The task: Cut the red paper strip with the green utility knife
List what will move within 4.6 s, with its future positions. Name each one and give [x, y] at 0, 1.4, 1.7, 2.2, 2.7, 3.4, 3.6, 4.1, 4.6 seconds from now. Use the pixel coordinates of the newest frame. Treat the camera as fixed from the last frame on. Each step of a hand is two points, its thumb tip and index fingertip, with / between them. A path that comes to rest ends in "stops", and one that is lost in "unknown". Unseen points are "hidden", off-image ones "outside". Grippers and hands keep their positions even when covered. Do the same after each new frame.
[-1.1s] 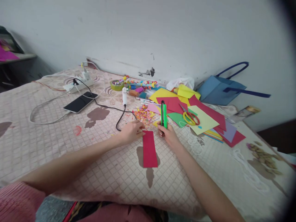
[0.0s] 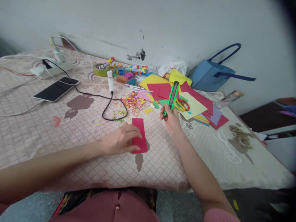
red paper strip: [140, 135] [139, 131] [144, 125] [144, 124] [144, 125] [148, 121] [148, 122] [150, 119] [160, 115]
green utility knife: [172, 99] [152, 107] [157, 105] [156, 105] [156, 106] [162, 104] [162, 104] [164, 102] [177, 99]
left hand: [140, 148]/[142, 138] [135, 114]/[130, 114] [116, 116]/[117, 114] [93, 114]/[91, 116] [98, 129]/[102, 126] [127, 105]/[128, 106] [128, 106]/[130, 105] [126, 112]/[129, 110] [138, 120]/[141, 118]
right hand: [167, 104]/[165, 109] [144, 118]/[147, 117] [148, 116]/[151, 115] [148, 115]/[151, 114] [148, 115]/[151, 114] [152, 112]/[156, 112] [153, 112]/[156, 112] [155, 111]/[158, 111] [166, 106]/[170, 106]

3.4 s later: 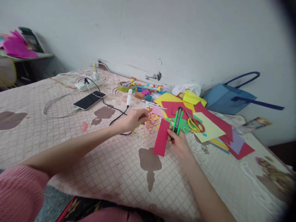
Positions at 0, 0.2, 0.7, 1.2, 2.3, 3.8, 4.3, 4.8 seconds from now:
red paper strip: [161, 138] [162, 138] [164, 136] [174, 133] [179, 132] [178, 133] [178, 133] [158, 138]
green utility knife: [177, 123] [178, 123] [180, 122] [193, 120] [199, 121] [199, 120] [198, 121] [176, 122]
left hand: [144, 120]/[145, 121] [144, 121]/[146, 119] [143, 127]/[146, 125] [153, 136]/[155, 134] [163, 121]/[162, 116] [167, 127]/[166, 123] [170, 109]/[169, 107] [158, 135]/[156, 138]
right hand: [167, 130]/[170, 130] [167, 130]/[170, 130] [170, 129]/[173, 129] [181, 126]/[185, 126] [186, 125]/[190, 125] [186, 125]/[190, 125] [185, 125]/[189, 126] [166, 130]/[169, 131]

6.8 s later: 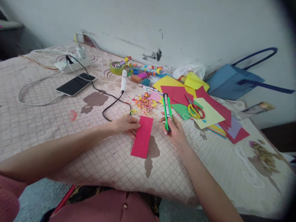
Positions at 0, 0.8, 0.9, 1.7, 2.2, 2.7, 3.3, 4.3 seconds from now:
green utility knife: [167, 112] [166, 115] [173, 111] [157, 116] [160, 114] [149, 120] [151, 125] [148, 137]
left hand: [145, 128]/[142, 131] [136, 123]/[134, 126] [135, 122]/[134, 123] [134, 133]/[142, 128] [134, 131]/[141, 127] stops
right hand: [168, 117]/[164, 116] [166, 120]/[165, 121] [167, 120]/[169, 119] [153, 125]/[154, 122] [154, 123]/[156, 121] [151, 128]/[150, 123] [150, 131]/[149, 127] [149, 143]/[146, 139]

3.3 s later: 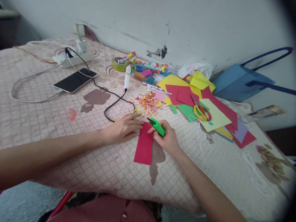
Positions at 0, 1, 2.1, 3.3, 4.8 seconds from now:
green utility knife: [157, 127] [153, 140] [158, 123] [173, 118] [180, 124]
right hand: [155, 134]/[155, 129] [154, 146]/[151, 143] [156, 134]/[152, 126] [174, 125]/[176, 113] [173, 117]/[172, 115]

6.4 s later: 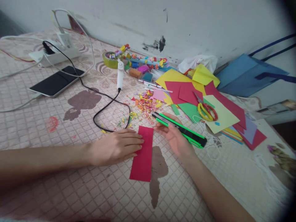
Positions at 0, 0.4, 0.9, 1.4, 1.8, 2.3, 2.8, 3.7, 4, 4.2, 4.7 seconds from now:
red paper strip: [142, 154] [142, 154] [143, 154] [140, 162] [134, 177] [133, 179] [131, 179] [131, 179] [131, 179] [131, 179] [130, 183]
green utility knife: [180, 129] [183, 130] [181, 128] [180, 135] [174, 141] [179, 141] [171, 129] [181, 147] [181, 146] [182, 146] [180, 143]
left hand: [138, 154]/[143, 151] [136, 147]/[144, 142] [137, 145]/[144, 141] [136, 148]/[144, 142] [132, 162]/[137, 161] [131, 180]/[140, 177] [132, 180]/[137, 177] [132, 181]/[138, 178] [131, 180]/[136, 179] [130, 180]/[135, 180] [129, 180]/[140, 176]
right hand: [171, 122]/[167, 114] [168, 122]/[168, 114] [170, 120]/[170, 113] [165, 127]/[165, 117] [159, 134]/[158, 123] [156, 136]/[156, 130] [153, 124]/[152, 118] [153, 145]/[152, 140] [157, 143]/[154, 136] [157, 144]/[155, 135] [154, 144]/[152, 134]

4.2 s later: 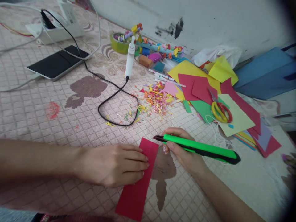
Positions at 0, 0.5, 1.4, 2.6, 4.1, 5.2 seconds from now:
red paper strip: [138, 181] [136, 183] [130, 187] stops
green utility knife: [197, 149] [196, 146] [189, 145] [188, 144] [188, 140] [187, 142]
left hand: [138, 181]/[141, 180] [135, 179]/[146, 175] [131, 181]/[140, 179] stops
right hand: [167, 143]/[166, 133] [164, 142]/[162, 132] [159, 150]/[152, 145] [158, 150]/[151, 146] [159, 148]/[154, 142] [158, 150]/[151, 144]

